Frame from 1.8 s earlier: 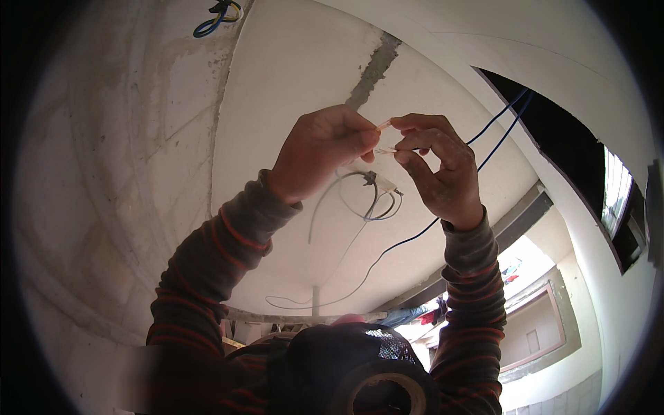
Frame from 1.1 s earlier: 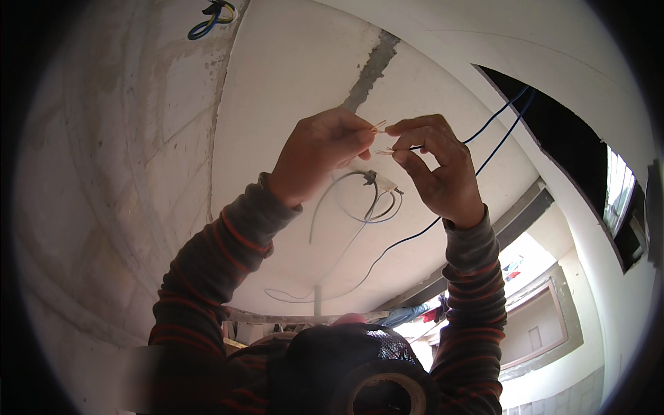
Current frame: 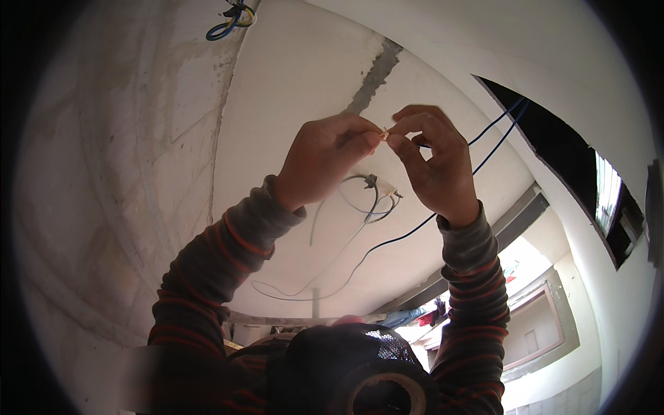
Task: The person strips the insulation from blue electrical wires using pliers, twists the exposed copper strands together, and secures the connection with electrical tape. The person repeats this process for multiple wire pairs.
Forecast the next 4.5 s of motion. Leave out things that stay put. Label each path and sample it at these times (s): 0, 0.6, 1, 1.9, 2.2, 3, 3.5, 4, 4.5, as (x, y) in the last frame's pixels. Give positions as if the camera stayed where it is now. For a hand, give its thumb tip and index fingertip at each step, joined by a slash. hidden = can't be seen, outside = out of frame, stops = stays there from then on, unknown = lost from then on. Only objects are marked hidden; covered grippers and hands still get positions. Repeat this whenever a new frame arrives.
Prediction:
blue wire with stripped end: (477, 138) (470, 137) (472, 135) (460, 153) (462, 153) (463, 150) (464, 140) (464, 128) (460, 118)
long blue extension wire: (356, 210) (355, 203) (356, 207) (358, 218) (359, 225) (368, 231) (368, 226) (363, 221) (361, 213)
left hand: (374, 139)/(378, 137) (365, 150)/(368, 151) (369, 156)/(376, 156) (366, 148)/(375, 154) (369, 154)/(375, 156) (379, 162)/(383, 163) (375, 156)/(378, 160) (364, 139)/(381, 137) (365, 141)/(380, 135)
right hand: (393, 139)/(396, 134) (382, 148)/(384, 142) (389, 155)/(391, 146) (384, 161)/(380, 160) (382, 164)/(382, 163) (395, 174)/(402, 168) (393, 159)/(398, 148) (392, 148)/(398, 139) (387, 145)/(392, 135)

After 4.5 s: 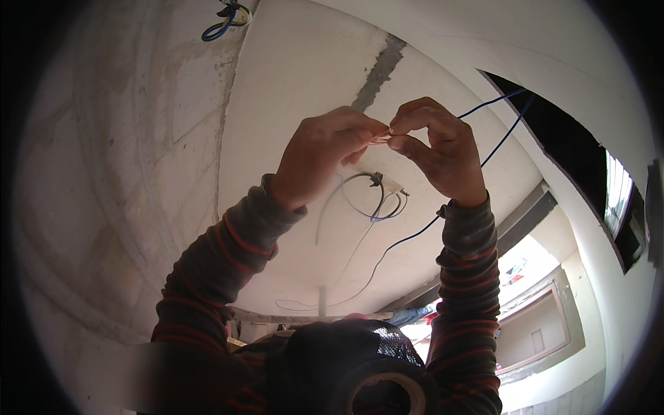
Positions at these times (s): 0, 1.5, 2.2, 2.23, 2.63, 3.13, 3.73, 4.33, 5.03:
blue wire with stripped end: (466, 114) (482, 112) (452, 124) (452, 125) (453, 127) (452, 130) (453, 123) (453, 121) (472, 124)
long blue extension wire: (363, 214) (366, 219) (353, 217) (353, 218) (351, 211) (344, 208) (348, 220) (352, 223) (360, 213)
left hand: (367, 140)/(383, 133) (377, 131)/(385, 127) (352, 131)/(358, 130) (353, 131)/(359, 130) (358, 131)/(362, 132) (355, 137)/(362, 138) (348, 145)/(362, 144) (356, 143)/(354, 140) (371, 135)/(366, 132)
right hand: (390, 143)/(394, 132) (396, 115)/(396, 116) (389, 143)/(397, 133) (383, 149)/(389, 137) (373, 139)/(366, 142) (374, 147)/(373, 148) (372, 144)/(370, 141) (369, 139)/(369, 141) (386, 133)/(386, 123)

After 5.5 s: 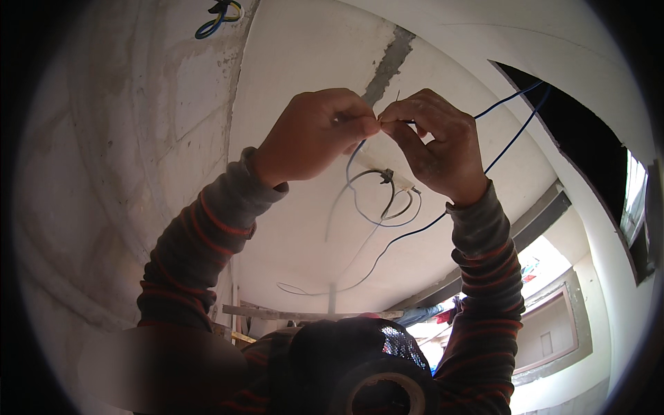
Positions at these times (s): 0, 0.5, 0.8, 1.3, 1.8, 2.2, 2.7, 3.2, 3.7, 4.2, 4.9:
blue wire with stripped end: (479, 115) (483, 107) (462, 115) (458, 113) (451, 109) (452, 107) (454, 103) (452, 106) (456, 108) (457, 109) (470, 126)
long blue extension wire: (362, 215) (356, 219) (363, 219) (357, 217) (344, 213) (344, 214) (348, 216) (347, 223) (353, 218) (355, 220) (362, 211)
left hand: (371, 125)/(365, 131) (366, 118)/(364, 128) (366, 119)/(367, 130) (364, 134)/(364, 139) (354, 132)/(355, 148) (357, 136)/(356, 142) (348, 133)/(358, 144) (342, 136)/(357, 151) (351, 146)/(349, 132) (356, 148)/(364, 148) (365, 153)/(373, 140)
right hand: (391, 122)/(390, 117) (388, 122)/(379, 115) (388, 137)/(381, 127) (382, 140)/(366, 138) (370, 132)/(354, 126) (369, 148)/(363, 138) (372, 132)/(362, 134) (371, 134)/(359, 139) (370, 129)/(363, 133) (376, 146)/(371, 141) (388, 146)/(378, 154)

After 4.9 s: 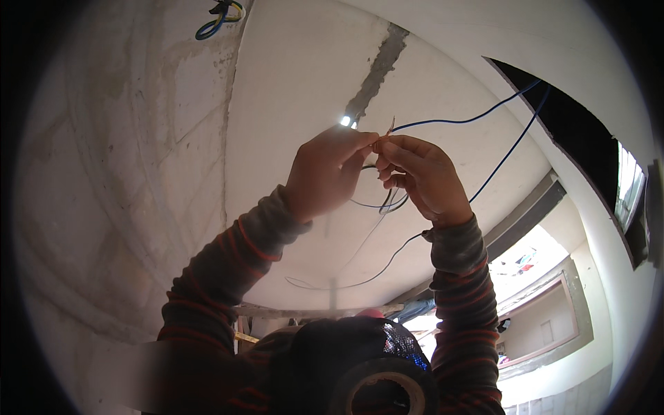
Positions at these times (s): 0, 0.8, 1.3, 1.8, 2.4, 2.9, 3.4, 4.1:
blue wire with stripped end: (466, 121) (458, 113) (457, 120) (455, 116) (452, 109) (461, 111) (463, 117) (455, 109)
long blue extension wire: (364, 205) (362, 190) (358, 211) (359, 210) (349, 201) (361, 215) (369, 231) (370, 222)
left hand: (365, 149)/(372, 136) (361, 126)/(364, 113) (368, 139)/(355, 136) (353, 131)/(351, 119) (349, 122)/(352, 109) (372, 128)/(371, 129) (379, 153)/(381, 168) (381, 147)/(379, 150)
right hand: (387, 142)/(377, 150) (383, 108)/(375, 102) (377, 122)/(369, 125) (377, 119)/(372, 122) (364, 102)/(360, 107) (390, 113)/(380, 116) (397, 137)/(388, 142) (391, 159)/(391, 158)

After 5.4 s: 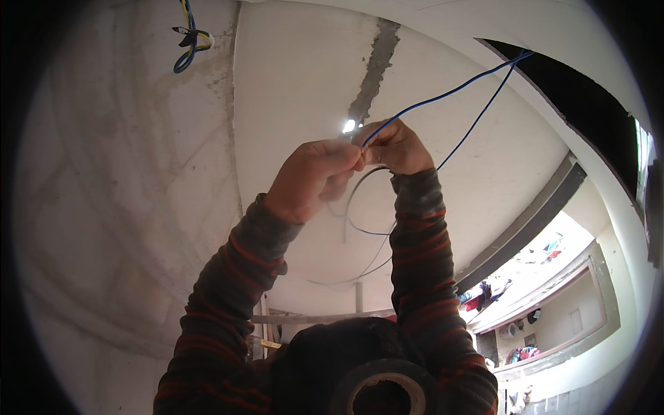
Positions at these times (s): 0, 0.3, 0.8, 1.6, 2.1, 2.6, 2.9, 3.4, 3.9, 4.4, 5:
blue wire with stripped end: (440, 96) (439, 96) (454, 94) (425, 103) (419, 94) (426, 86) (424, 86) (433, 89) (424, 90) (427, 106) (441, 104)
long blue extension wire: (357, 228) (364, 239) (360, 232) (435, 237) (419, 220) (436, 228) (423, 241) (395, 258) (423, 241) (373, 259) (366, 261)
left hand: (353, 149)/(352, 169) (342, 152)/(350, 170) (353, 131)/(366, 124) (385, 151)/(379, 152) (380, 139)/(362, 146) (381, 159)/(374, 151) (379, 152)/(371, 150) (374, 166)/(378, 165) (377, 159)/(370, 158) (376, 181)/(377, 188) (398, 208)/(392, 205)
right hand: (359, 157)/(361, 157) (354, 152)/(350, 143) (376, 153)/(368, 151) (381, 167)/(378, 165) (370, 154)/(366, 154) (369, 166)/(366, 169) (370, 167)/(368, 166) (371, 183)/(357, 190) (374, 182)/(373, 179) (378, 197)/(356, 211) (387, 212)/(369, 220)

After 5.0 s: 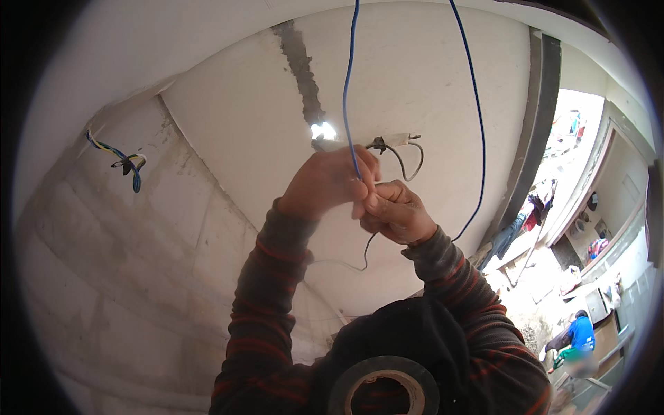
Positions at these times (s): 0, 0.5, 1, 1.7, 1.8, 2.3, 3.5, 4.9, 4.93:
blue wire with stripped end: (349, 71) (343, 70) (372, 66) (377, 62) (375, 59) (392, 71) (374, 65) (388, 68) (388, 67)
long blue extension wire: (366, 253) (423, 222) (371, 197) (370, 251) (365, 249) (341, 292) (360, 245) (363, 272) (364, 271)
left hand: (363, 192)/(365, 189) (344, 167)/(343, 171) (353, 176)/(365, 174) (346, 178)/(363, 178) (343, 181)/(359, 171) (361, 203)/(371, 187) (343, 203)/(355, 192) (341, 247)/(353, 240) (341, 248)/(353, 240)
right hand: (366, 197)/(353, 213) (350, 192)/(345, 183) (371, 206)/(371, 203) (448, 309)/(415, 276) (491, 315)/(455, 304) (440, 193)/(412, 136) (447, 307)/(445, 219) outside outside

